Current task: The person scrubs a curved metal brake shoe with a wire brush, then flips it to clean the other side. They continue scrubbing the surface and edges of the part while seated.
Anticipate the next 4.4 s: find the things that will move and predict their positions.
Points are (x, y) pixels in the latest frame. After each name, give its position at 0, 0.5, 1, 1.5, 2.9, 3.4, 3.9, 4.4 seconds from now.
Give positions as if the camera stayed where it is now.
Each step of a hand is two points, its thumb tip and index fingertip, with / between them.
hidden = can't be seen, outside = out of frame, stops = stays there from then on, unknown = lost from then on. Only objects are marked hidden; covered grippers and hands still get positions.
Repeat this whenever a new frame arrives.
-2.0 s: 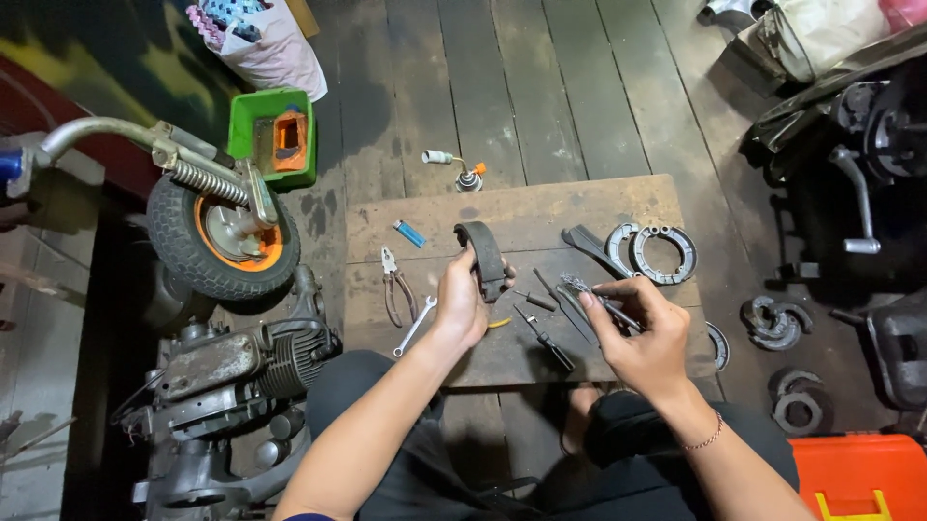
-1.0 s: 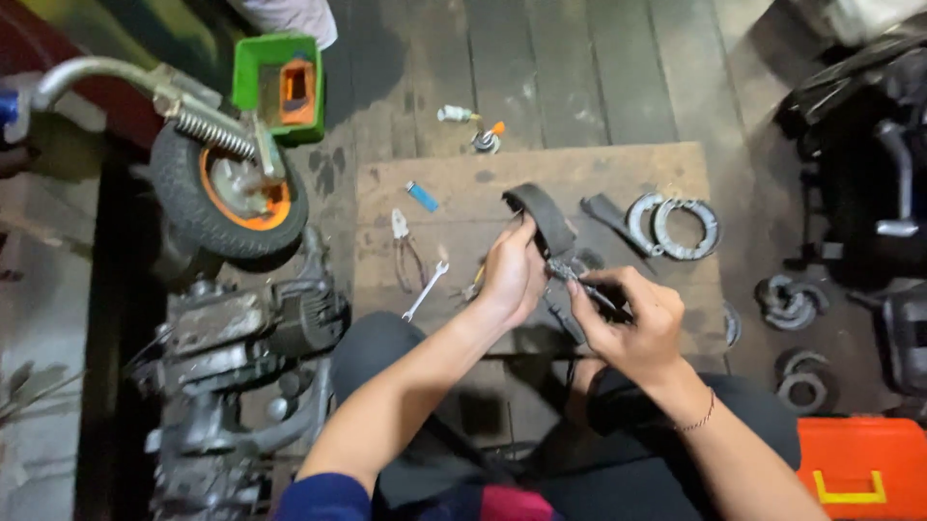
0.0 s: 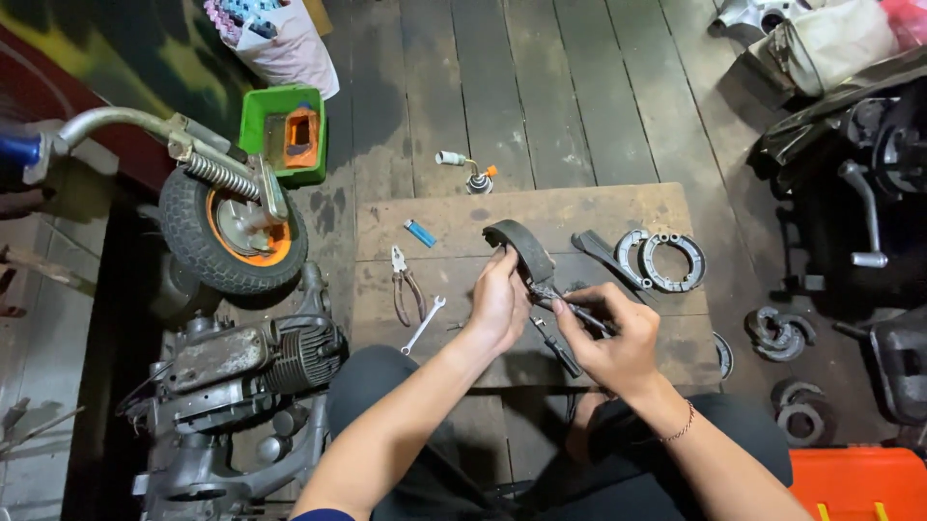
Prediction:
dark curved metal brake shoe: (524, 249) (515, 251) (519, 250) (525, 245) (533, 238) (523, 226) (581, 259) (584, 302)
small dark-handled wire brush: (574, 310) (589, 307) (569, 314) (566, 313) (581, 307) (625, 266) (661, 248) (655, 276)
left hand: (516, 245)/(529, 239) (503, 240)/(521, 236) (500, 236)/(523, 242) (513, 239)/(531, 238) (524, 231)/(536, 236) (532, 236)/(524, 231) (594, 287)/(583, 260) (590, 312)/(587, 286)
right hand: (563, 298)/(568, 302) (577, 292)/(580, 294) (553, 307)/(557, 309) (550, 307)/(553, 307) (560, 299)/(570, 307) (617, 263)/(630, 267) (662, 251)/(660, 249) (638, 268)/(647, 263)

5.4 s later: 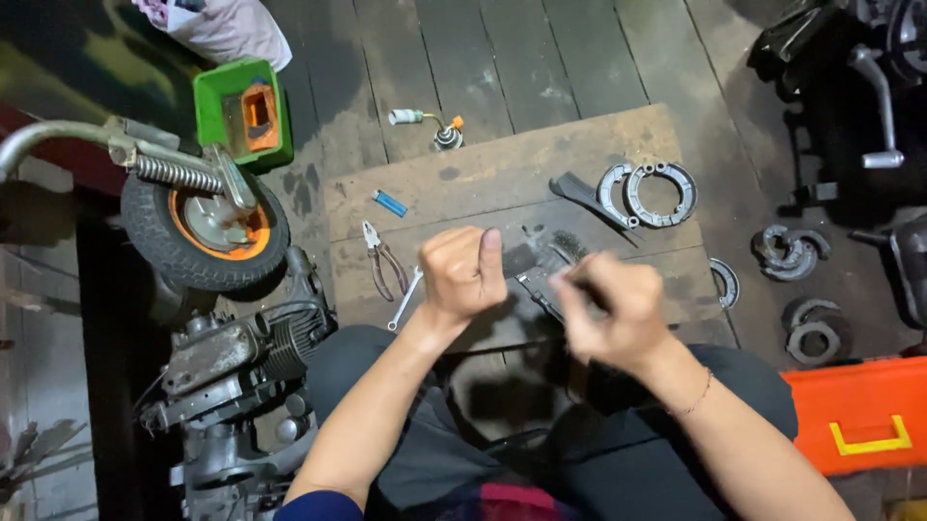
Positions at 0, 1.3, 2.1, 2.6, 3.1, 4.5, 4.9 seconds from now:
dark curved metal brake shoe: (508, 260) (482, 259) (448, 247) (494, 263) (484, 266) (466, 252) (473, 251)
small dark-handled wire brush: (587, 289) (546, 336) (565, 271) (567, 283) (611, 250) (573, 229) (553, 272)
left hand: (490, 235)/(485, 280) (467, 228)/(465, 276) (425, 210)/(450, 265) (488, 236)/(474, 282) (454, 232)/(459, 293) (431, 221)/(442, 277) (445, 222)/(447, 274)
right hand: (560, 277)/(563, 286) (543, 345)/(535, 331) (550, 277)/(555, 270) (545, 280)/(563, 283) (587, 237)/(596, 247) (548, 229)/(568, 234) (518, 258)/(525, 269)

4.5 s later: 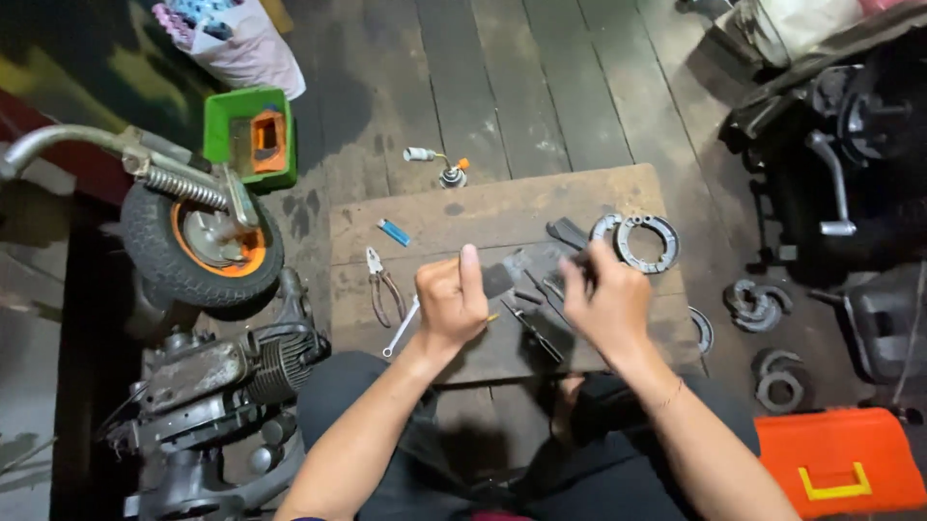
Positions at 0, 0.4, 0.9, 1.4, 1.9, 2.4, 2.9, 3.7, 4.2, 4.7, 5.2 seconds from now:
dark curved metal brake shoe: (492, 279) (498, 279) (496, 276) (492, 293) (493, 288) (485, 283) (479, 282) (478, 280) (436, 266) (459, 279) (472, 279)
small dark-handled wire brush: (584, 266) (571, 302) (612, 284) (565, 308) (564, 297) (544, 300) (528, 304) (534, 315) (552, 333) (547, 279) (545, 318)
left hand: (464, 249)/(467, 301) (476, 251)/(471, 299) (475, 248)/(475, 293) (475, 261)/(474, 305) (472, 256)/(472, 303) (457, 255)/(465, 296) (453, 256)/(454, 304) (448, 250)/(452, 298) (399, 240)/(408, 292) (429, 252)/(434, 303) (443, 250)/(443, 302)
right hand: (561, 265)/(579, 270) (538, 288)/(545, 298) (582, 262)/(593, 285) (533, 291)/(543, 304) (533, 290)/(546, 307) (529, 293)/(538, 307) (517, 295)/(522, 309) (518, 308)/(522, 315) (536, 340)/(544, 332) (531, 278)/(535, 266) (547, 343)/(542, 331)

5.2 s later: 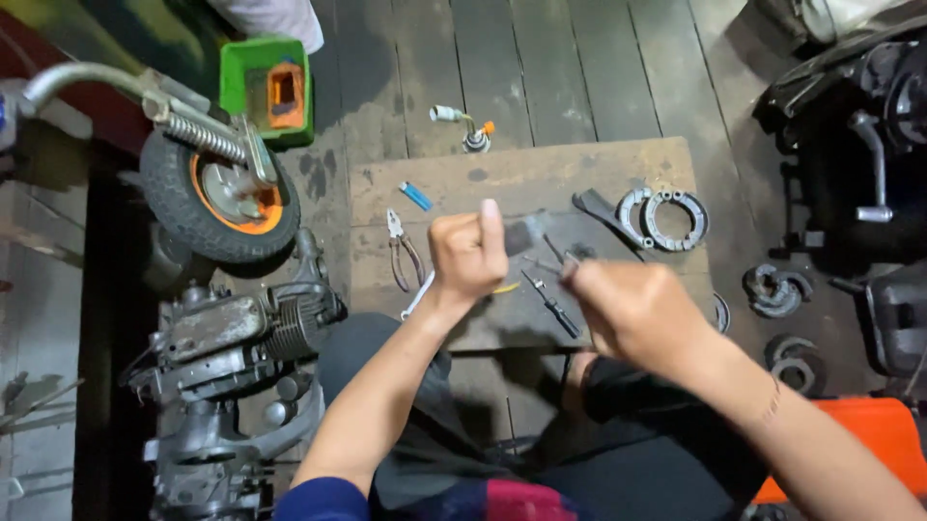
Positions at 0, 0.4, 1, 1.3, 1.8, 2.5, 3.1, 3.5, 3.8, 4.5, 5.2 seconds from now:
dark curved metal brake shoe: (511, 237) (509, 238) (499, 232) (504, 246) (514, 247) (541, 257) (545, 261) (547, 267) (540, 254) (503, 227) (519, 250)
small dark-handled wire brush: (582, 282) (594, 304) (582, 334) (617, 280) (631, 245) (601, 288) (630, 273) (636, 281) (609, 321) (572, 341) (616, 303)
left hand: (485, 205)/(479, 260) (481, 205)/(477, 260) (471, 199)/(465, 253) (484, 208)/(476, 262) (496, 207)/(489, 264) (523, 222)/(507, 270) (535, 227)/(511, 272) (543, 233)/(512, 279) (530, 219)/(504, 269) (479, 193)/(473, 245) (502, 211)/(495, 268)
right hand: (583, 308)/(578, 295) (580, 304)/(582, 310) (583, 338)/(576, 340) (589, 280)/(586, 251) (605, 243)/(609, 220) (570, 273)/(577, 281) (607, 263)/(619, 260) (606, 274)/(615, 269) (583, 317)/(603, 326) (557, 350)/(570, 347) (589, 306)/(596, 294)

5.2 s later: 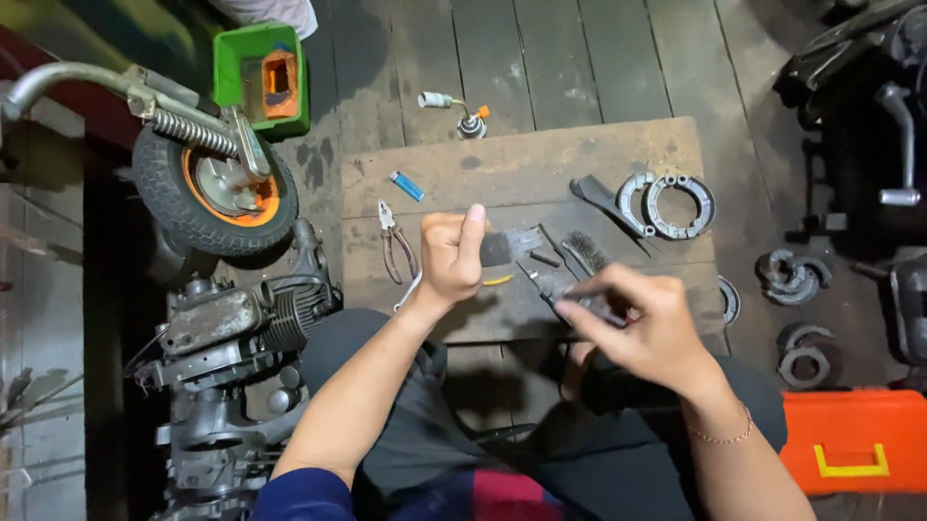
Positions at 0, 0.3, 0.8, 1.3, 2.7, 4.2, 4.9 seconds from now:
dark curved metal brake shoe: (492, 249) (515, 267) (519, 277) (476, 243) (529, 246) (524, 232) (520, 257)
small dark-handled wire brush: (591, 307) (589, 290) (598, 304) (557, 348) (631, 268) (691, 242) (591, 272)
left hand: (472, 208)/(468, 267) (500, 224)/(477, 277) (505, 235)/(483, 284) (460, 202)/(445, 257) (558, 270)/(555, 235) (534, 236)/(546, 211) (510, 224)/(499, 275)
right hand: (563, 309)/(570, 296) (566, 292)/(569, 278) (570, 283)/(565, 299) (547, 355)/(549, 353) (616, 259)/(617, 257) (686, 219)/(685, 235) (572, 268)/(572, 255)

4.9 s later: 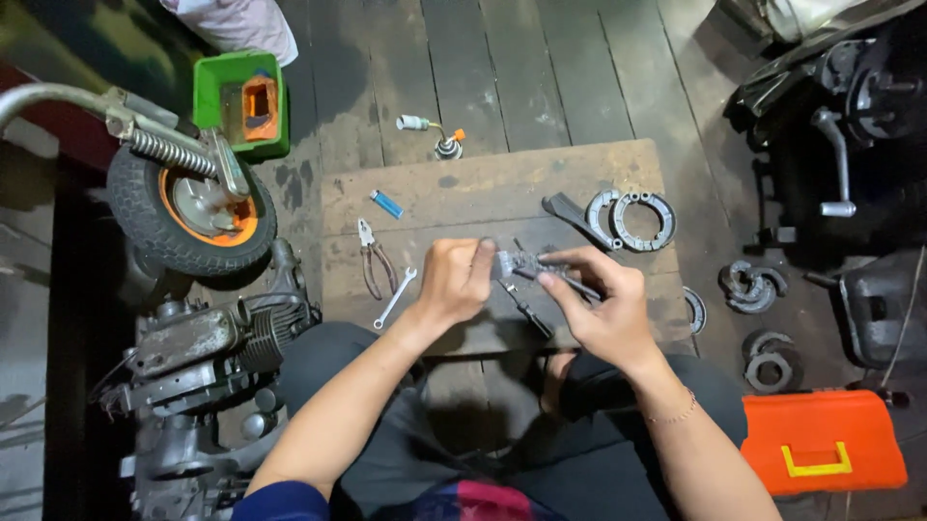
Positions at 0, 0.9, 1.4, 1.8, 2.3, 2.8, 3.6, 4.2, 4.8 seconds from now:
dark curved metal brake shoe: (494, 265) (485, 259) (451, 247) (459, 243) (467, 235) (473, 241) (474, 243) (483, 253) (484, 257)
small dark-handled wire brush: (559, 276) (560, 279) (550, 298) (581, 266) (572, 261) (569, 263) (571, 267) (554, 282) (543, 274)
left hand: (483, 233)/(474, 283) (475, 232)/(464, 281) (410, 231)/(455, 266) (438, 235)/(445, 241) (459, 190)/(471, 233) (475, 199)/(483, 223) (474, 200)/(482, 218) (482, 209)/(492, 234) (481, 204)/(492, 243)
right hand: (541, 273)/(541, 261) (544, 276)/(541, 260) (529, 298)/(523, 294) (565, 262)/(562, 249) (558, 251)/(561, 236) (555, 255)/(554, 242) (554, 258)/(555, 247) (534, 272)/(531, 272) (523, 263)/(526, 260)

